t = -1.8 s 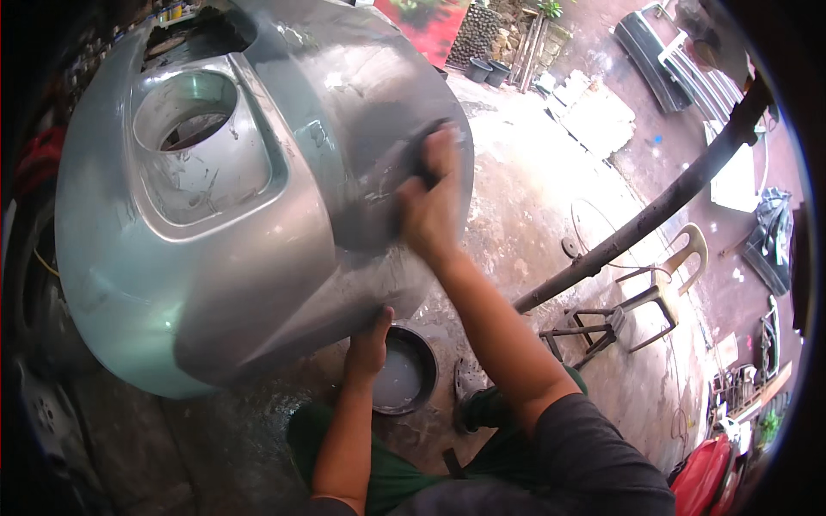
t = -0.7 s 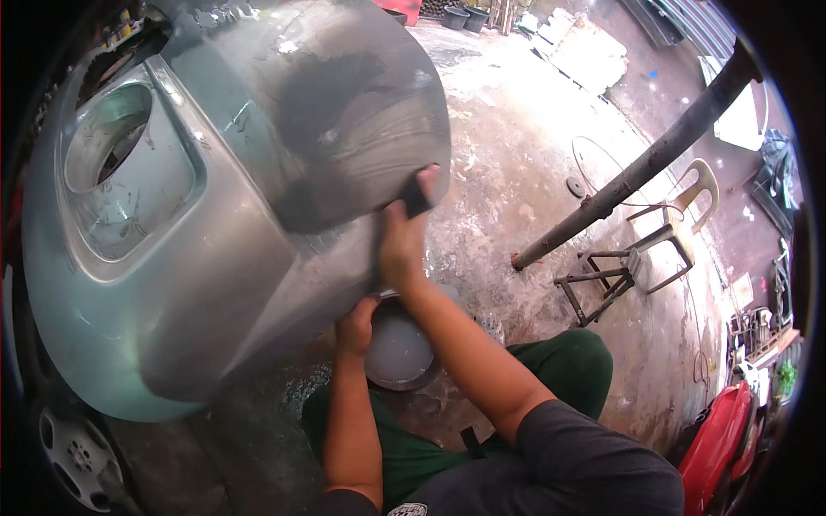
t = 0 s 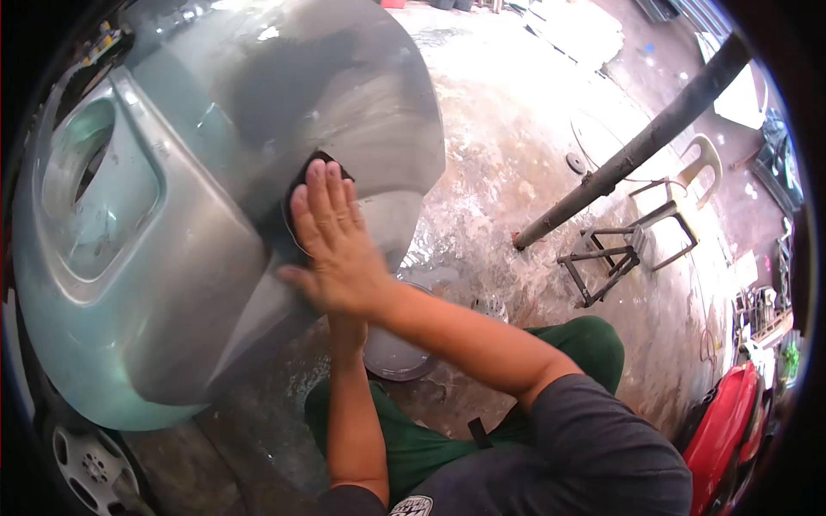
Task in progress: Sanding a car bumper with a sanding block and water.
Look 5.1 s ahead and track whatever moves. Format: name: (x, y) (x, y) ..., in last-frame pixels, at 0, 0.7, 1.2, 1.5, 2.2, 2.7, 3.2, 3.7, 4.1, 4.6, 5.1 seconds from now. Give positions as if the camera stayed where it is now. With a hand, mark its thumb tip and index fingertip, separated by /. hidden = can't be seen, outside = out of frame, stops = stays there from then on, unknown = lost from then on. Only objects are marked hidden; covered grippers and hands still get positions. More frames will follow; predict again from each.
black sanding block with sandpaper: (314, 200) (331, 196) (394, 186) (374, 173) (368, 155) (384, 170) (320, 120) (326, 167) (307, 128) (257, 103) (390, 29)
left hand: (359, 274)/(354, 259) (384, 282)/(384, 273) (389, 277)/(389, 270) stops
right hand: (300, 264)/(324, 182) (372, 242)/(322, 216) (387, 237)/(352, 203) (369, 231)/(335, 187) (365, 225)/(335, 169) (374, 225)/(347, 171) (336, 219)/(303, 138) (318, 221)/(300, 126) (299, 193)/(296, 97) (266, 174)/(259, 83) (370, 36)/(390, 4)

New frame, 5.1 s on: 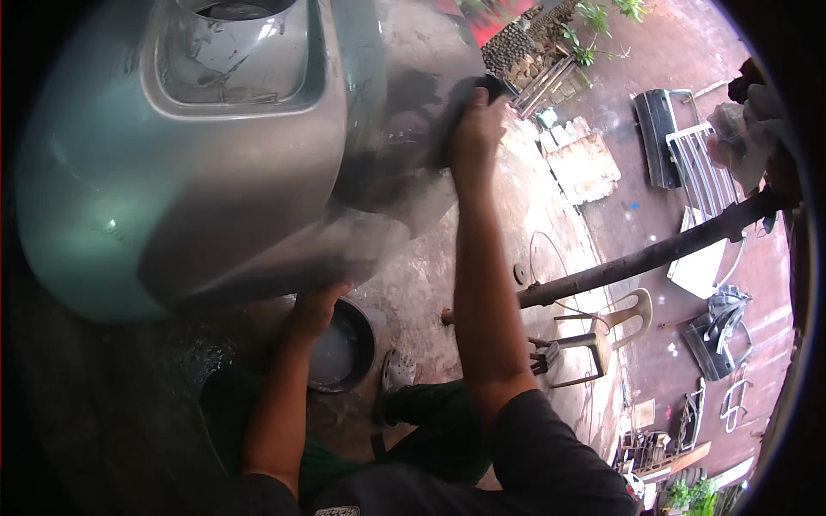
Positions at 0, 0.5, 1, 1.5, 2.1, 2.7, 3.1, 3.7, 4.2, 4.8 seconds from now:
black sanding block with sandpaper: (475, 101) (388, 121) (472, 127) (405, 109) (499, 67) (380, 114) (370, 47) (383, 90) (488, 55) (365, 118)
right hand: (463, 98)/(485, 82) (383, 143)/(429, 98) (437, 124)/(483, 102) (395, 135)/(440, 89) (464, 56)/(469, 55) (342, 169)/(379, 96) (320, 83)/(361, 22) (359, 125)/(386, 69) (443, 46)/(447, 45) (370, 132)/(419, 81)

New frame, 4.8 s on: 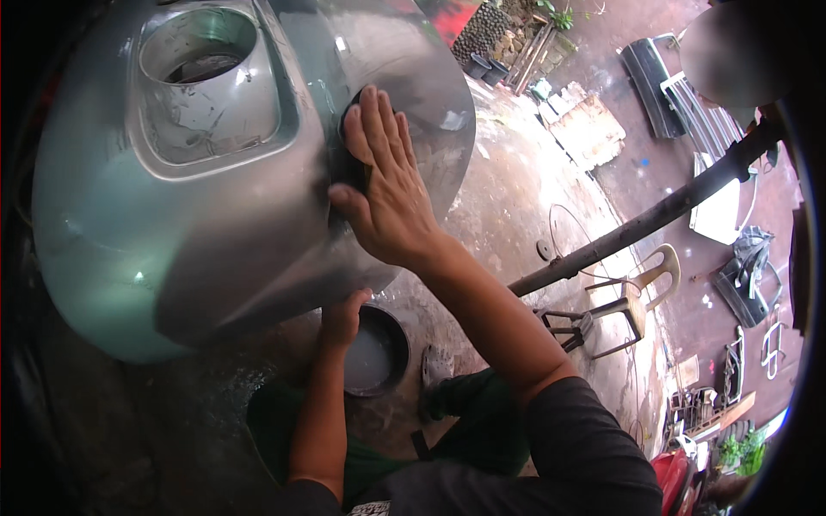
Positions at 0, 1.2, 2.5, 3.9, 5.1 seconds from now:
black sanding block with sandpaper: (364, 129) (448, 288) hidden (437, 96) (448, 106)
left hand: (367, 293)/(368, 290) (368, 298)/(368, 291) (358, 341)/(360, 341) (433, 124)/(445, 83) (445, 111)/(454, 90)
right hand: (371, 142)/(407, 85) (456, 276)/(449, 275) (448, 213)/(415, 215) (427, 205)/(415, 227) (438, 208)/(425, 230)

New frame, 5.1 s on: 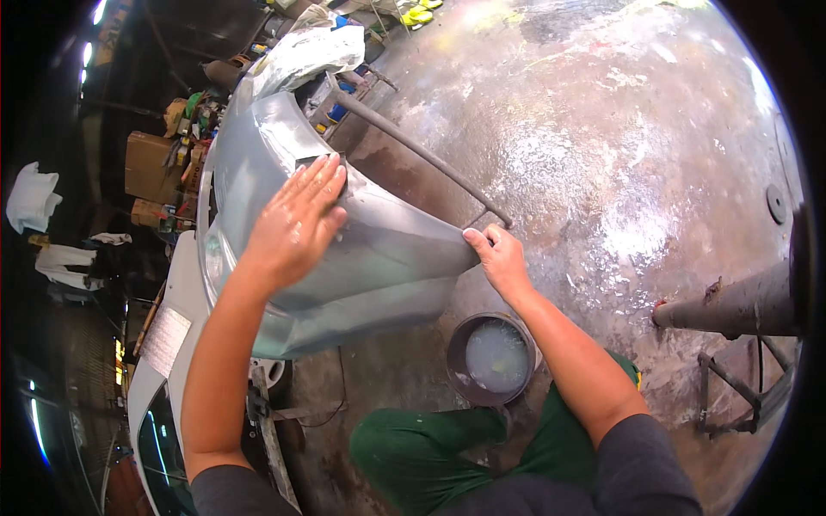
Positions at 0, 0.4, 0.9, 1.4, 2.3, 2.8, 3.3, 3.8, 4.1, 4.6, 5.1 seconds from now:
black sanding block with sandpaper: (323, 177) (293, 164) (310, 174) (330, 202) (380, 215) (406, 233) (397, 230) (325, 203) (408, 256) (303, 220) (318, 216)
left hand: (319, 189)/(318, 153) (296, 171)/(289, 141) (336, 192)/(322, 153) (362, 229)/(341, 182) (405, 251)/(400, 200) (406, 280)/(422, 234) (394, 276)/(415, 236) (367, 248)/(360, 202) (428, 265)/(396, 232) (367, 227)/(313, 207) (368, 222)/(313, 201)
right hand: (462, 233)/(482, 251) (462, 233)/(482, 250) (461, 233)/(481, 251) (457, 228)/(470, 250) (489, 211)/(467, 241) (486, 210)/(466, 242) (496, 203)/(464, 237) (499, 198)/(472, 216) (486, 210)/(466, 231) (480, 216)/(470, 236) (480, 218)/(470, 237)

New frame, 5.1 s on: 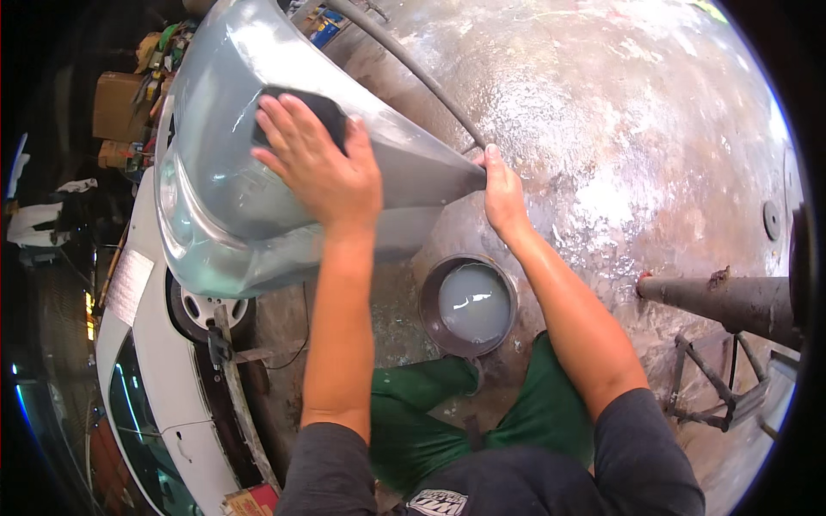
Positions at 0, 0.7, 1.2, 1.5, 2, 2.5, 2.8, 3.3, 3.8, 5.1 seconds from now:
black sanding block with sandpaper: (303, 120) (315, 125) (275, 93) (335, 118) (286, 75) (266, 80) (253, 84) (242, 80) (263, 82) (431, 174)
left hand: (362, 132)/(299, 101) (386, 135)/(297, 111) (345, 105)/(261, 81) (400, 143)/(324, 96) (361, 99)/(276, 67) (341, 96)/(251, 68) (320, 95)/(235, 68) (319, 93)/(236, 66) (336, 97)/(241, 75) (382, 168)/(329, 103)
right hand: (489, 147)/(472, 168) (499, 152)/(476, 173) (493, 148)/(478, 166) (497, 150)/(481, 165) (497, 151)/(477, 167) (494, 151)/(479, 167) (497, 152)/(480, 168) (494, 152)/(479, 167) (497, 150)/(477, 166) (447, 186)/(453, 201)

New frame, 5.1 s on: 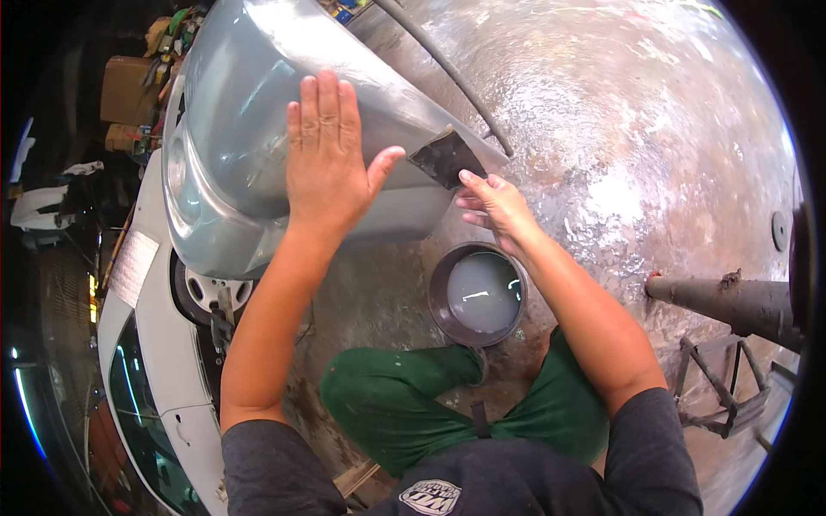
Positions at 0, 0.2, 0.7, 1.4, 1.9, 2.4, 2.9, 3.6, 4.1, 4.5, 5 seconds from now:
black sanding block with sandpaper: (447, 160) (448, 159) (460, 160) (478, 161) (488, 228) (493, 273) (496, 303) (469, 294) (480, 280) (484, 283) hidden
left hand: (400, 149)/(349, 79) (442, 183)/(415, 112) (328, 57)/(307, 10) (451, 157)/(463, 120) (505, 201)/(525, 166) (494, 322)/(489, 320) (496, 305)/(478, 286) (471, 292)/(460, 281) (483, 283)/(472, 272) (487, 286)/(476, 274) (500, 307)/(498, 299)
right hand: (463, 173)/(468, 188) (455, 173)/(463, 184) (472, 168)/(479, 183) (505, 159)/(506, 150) (506, 173)/(502, 171) (479, 281)/(469, 278) (495, 292)/(496, 290) (465, 245)/(464, 256) (210, 155)/(207, 126) (278, 228)/(251, 190) (479, 266)/(479, 235)

